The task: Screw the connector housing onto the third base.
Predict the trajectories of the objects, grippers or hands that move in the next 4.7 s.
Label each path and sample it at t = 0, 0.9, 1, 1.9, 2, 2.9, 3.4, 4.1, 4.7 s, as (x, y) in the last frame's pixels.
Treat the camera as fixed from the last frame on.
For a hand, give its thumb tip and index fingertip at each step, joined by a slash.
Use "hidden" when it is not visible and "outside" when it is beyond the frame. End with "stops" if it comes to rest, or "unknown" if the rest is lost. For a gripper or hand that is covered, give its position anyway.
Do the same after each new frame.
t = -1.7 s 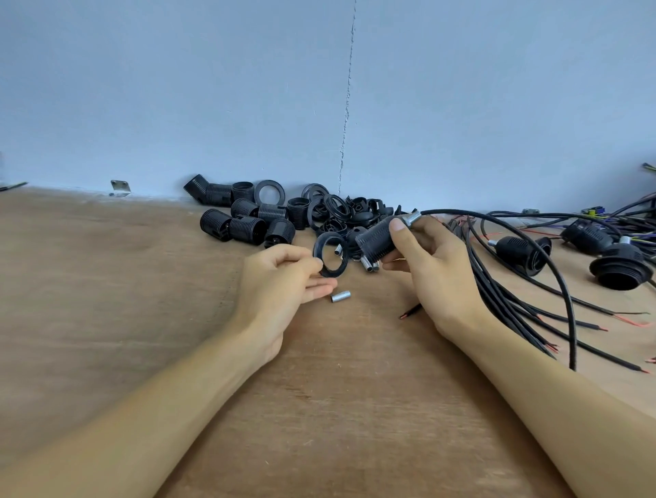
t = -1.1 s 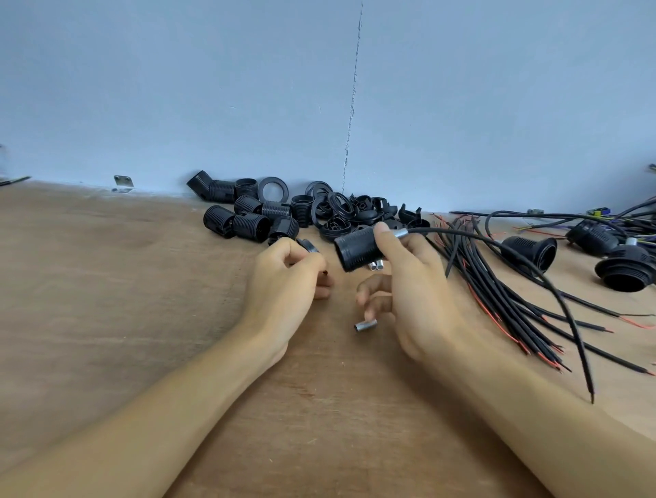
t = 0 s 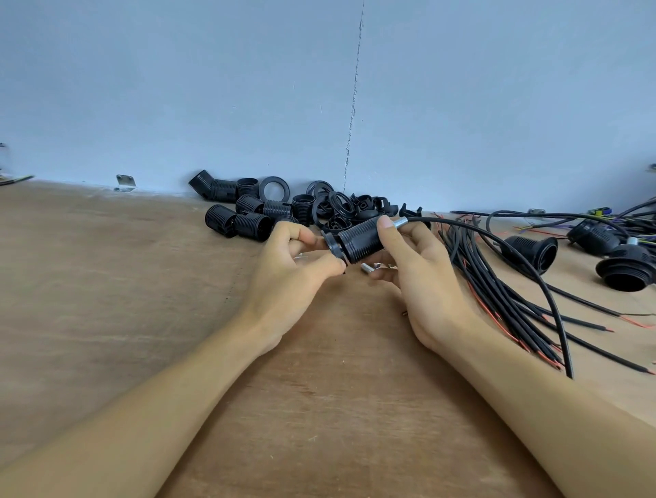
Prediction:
black threaded lamp socket with cable: (364, 239) (367, 247) (366, 247) (350, 254) (359, 249) (352, 253) (363, 251) (357, 257) (366, 247)
black plastic shade ring: (335, 249) (338, 256) (338, 254) (295, 250) (303, 263) (331, 261) (337, 252) (321, 279) (321, 267)
left hand: (342, 265)/(322, 244) (354, 284)/(344, 229) (353, 280)/(345, 230) (293, 208)/(284, 235) (302, 218)/(295, 250) (326, 242)/(334, 231) (348, 281)/(341, 231) (327, 284)/(335, 246) (315, 258)/(325, 253)
right hand: (381, 219)/(374, 231) (378, 221)/(376, 236) (377, 222)/(369, 233) (358, 225)/(347, 249) (368, 218)/(351, 244) (361, 237)/(355, 242) (372, 225)/(357, 251) (361, 237)/(365, 245) (377, 225)/(364, 249)

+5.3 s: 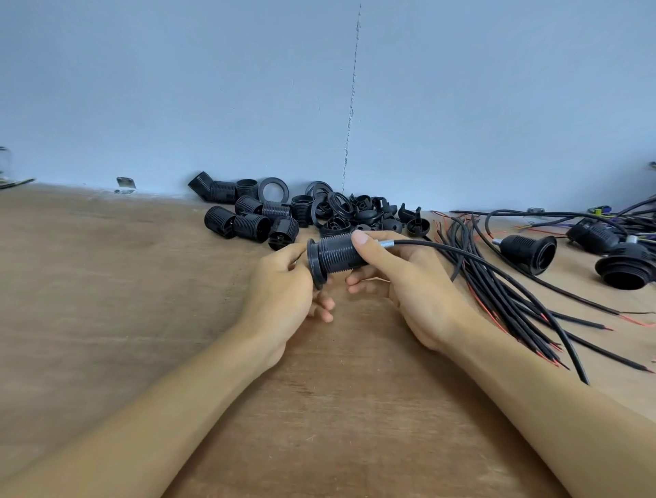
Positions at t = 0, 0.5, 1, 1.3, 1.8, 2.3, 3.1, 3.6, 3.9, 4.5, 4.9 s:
black threaded lamp socket with cable: (341, 253) (346, 253) (354, 247) (358, 246) (355, 245) (360, 245) (362, 250) (363, 252) (367, 245) (365, 257) (362, 255)
black plastic shade ring: (315, 264) (324, 260) (329, 252) (332, 250) (329, 250) (334, 249) (338, 256) (341, 260) (343, 249) (342, 263) (339, 264)
left hand: (306, 258)/(330, 251) (314, 235)/(338, 244) (329, 242)/(335, 225) (331, 260)/(339, 224) (327, 241)/(332, 224) (345, 263)/(336, 227) (352, 272)/(341, 232) (312, 226)/(324, 229) (311, 223)/(328, 260) (358, 294)/(339, 242) (345, 239)/(333, 224)
right hand: (356, 238)/(346, 245) (357, 244)/(353, 240) (366, 225)/(352, 253) (370, 223)/(354, 251) (368, 223)/(350, 252) (371, 220)/(353, 246) (370, 217)/(360, 257) (369, 222)/(359, 256) (370, 220)/(358, 254) (368, 221)/(362, 258) (369, 220)/(360, 261)

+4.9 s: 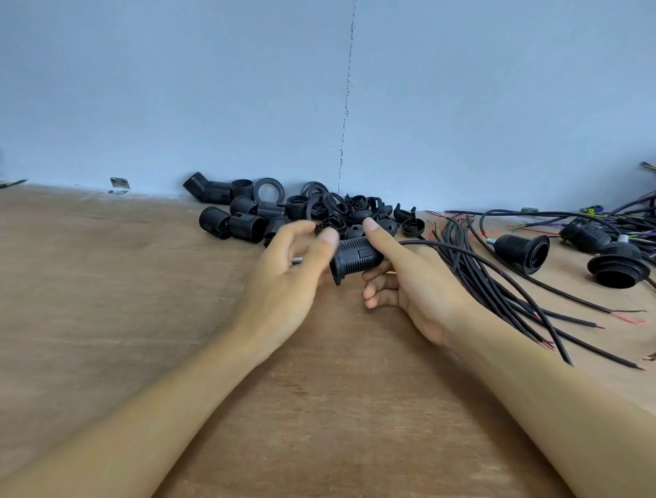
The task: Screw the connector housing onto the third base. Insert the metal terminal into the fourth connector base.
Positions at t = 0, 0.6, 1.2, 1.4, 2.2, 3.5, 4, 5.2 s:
black threaded lamp socket with cable: (357, 256) (357, 256) (349, 258) (366, 243) (493, 246) (565, 255) (555, 260) (555, 260)
black plastic shade ring: (334, 264) (337, 264) (337, 269) (356, 256) hidden (577, 261) (570, 265) (570, 265)
bundle of black cables: (485, 286) (485, 286) (485, 286) (485, 286) (485, 286) (485, 286) (464, 287) (462, 291)
left hand: (340, 240)/(327, 224) (333, 236)/(333, 249) (350, 295)/(330, 229) (354, 296)/(335, 233) (344, 293)/(348, 292) (346, 297)/(348, 298) (343, 290)/(347, 289) (346, 293)/(350, 293)
right hand: (363, 221)/(355, 261) (365, 220)/(358, 259) (350, 236)/(345, 249) (371, 217)/(363, 228) (469, 228)/(478, 240) (475, 238)/(484, 250) (431, 235)/(449, 256) (368, 269)/(373, 260)

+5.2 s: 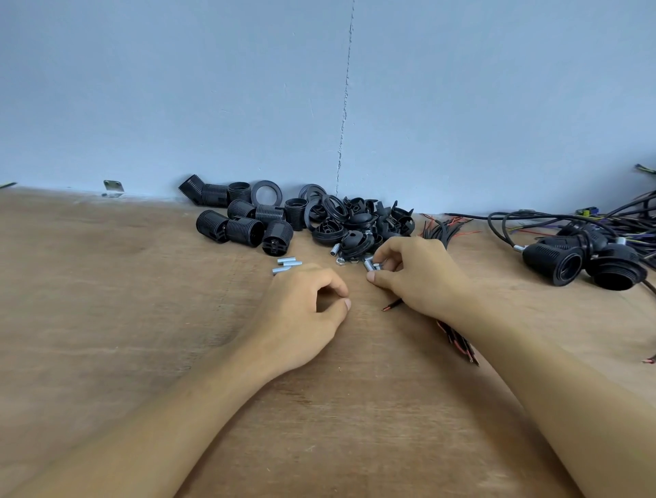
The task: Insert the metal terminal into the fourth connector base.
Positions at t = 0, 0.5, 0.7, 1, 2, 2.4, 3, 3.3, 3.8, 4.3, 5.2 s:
threaded metal tube: (370, 266) (354, 271) (356, 276) (360, 285) (355, 275) (357, 270) (353, 269) (360, 271) (363, 278) (371, 279) (360, 280)
small metal nut: hidden hidden hidden hidden hidden hidden (343, 268) (347, 269) (355, 277) (361, 278) (354, 279)
left hand: (347, 298)/(351, 298) (340, 273)/(345, 254) (344, 285)/(357, 279) (345, 279)/(364, 274) (344, 278)/(352, 272) (346, 277)/(349, 268) (344, 279)/(344, 261) (349, 279)/(350, 260) (357, 286)/(358, 265) stops
right hand: (368, 273)/(373, 264) (356, 280)/(347, 271) (349, 293)/(337, 286) (351, 287)/(342, 269) (358, 267)/(354, 271) (359, 272)/(354, 261) (361, 257)/(361, 264) (369, 247)/(365, 271) (366, 247)/(365, 293) (379, 234)/(366, 286) (361, 256)/(369, 294)

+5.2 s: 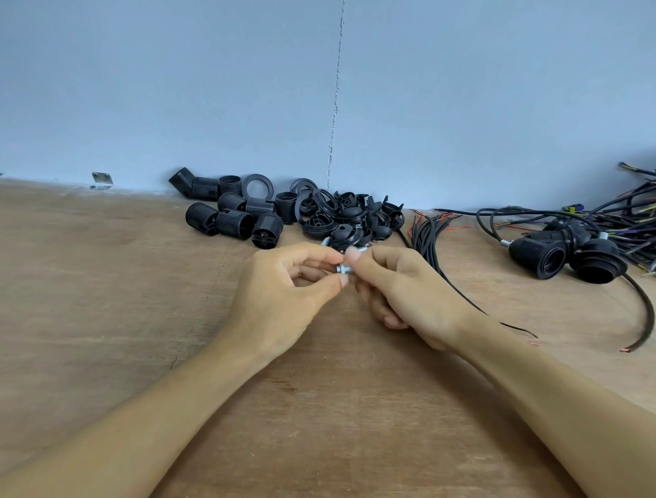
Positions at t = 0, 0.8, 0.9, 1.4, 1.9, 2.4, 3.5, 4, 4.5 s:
threaded metal tube: (345, 269) (352, 271) (349, 271) (366, 246) (369, 246) (369, 248) (360, 245) (344, 262) (347, 265)
small metal nut: (341, 269) (345, 272) (342, 272) (365, 246) (368, 246) (368, 248) (359, 245) (343, 262) (345, 266)
black domed socket cap: hidden hidden hidden hidden hidden (334, 222) (327, 259) (331, 268) (333, 270)
left hand: (345, 279)/(347, 258) (345, 282)/(350, 264) (342, 280)/(347, 261) (328, 266)/(331, 244) (330, 236)/(359, 203) (347, 230)/(337, 211) (337, 282)/(335, 243) (339, 292)/(332, 252) (333, 291)/(336, 253)
right hand: (349, 247)/(356, 285) (356, 237)/(358, 291) (353, 239)/(352, 283) (374, 245)/(370, 248) (377, 244)/(374, 247) (377, 244)/(374, 246) (368, 247)/(364, 244) (353, 261)/(349, 257) (352, 248)/(366, 286)

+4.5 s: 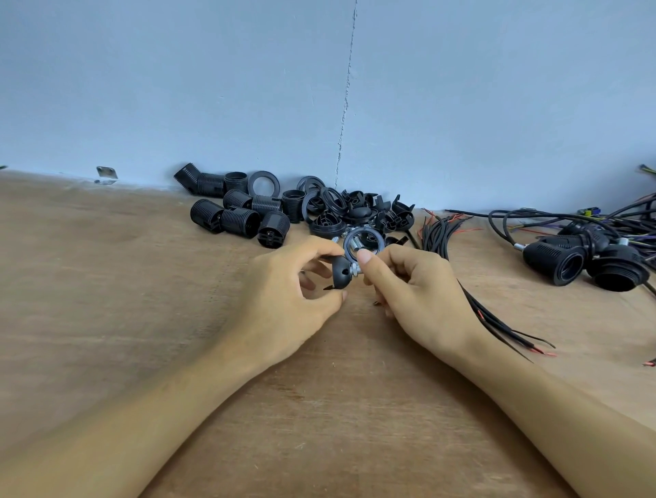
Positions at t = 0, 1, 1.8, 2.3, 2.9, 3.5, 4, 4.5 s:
black domed socket cap: (341, 272) (348, 271) (348, 271) (347, 269) (351, 275) (357, 288) (338, 284) (344, 297)
black cable with red wire tip: (384, 300) (384, 300) (384, 300) (384, 300) (384, 300) (395, 292) (403, 286) (423, 253)
left hand: (342, 294)/(346, 254) (350, 292)/(348, 248) (352, 292)/(346, 247) (355, 290)/(353, 255) (362, 295)/(355, 258) (364, 314)/(366, 262) (357, 301)/(347, 279) (346, 289)/(351, 289)
right hand: (362, 250)/(376, 290) (367, 248)/(375, 269) (375, 237)/(372, 285) (366, 253)/(372, 280) (367, 249)/(387, 290) (369, 250)/(390, 293) (398, 292)/(388, 291) (424, 215)/(421, 207)

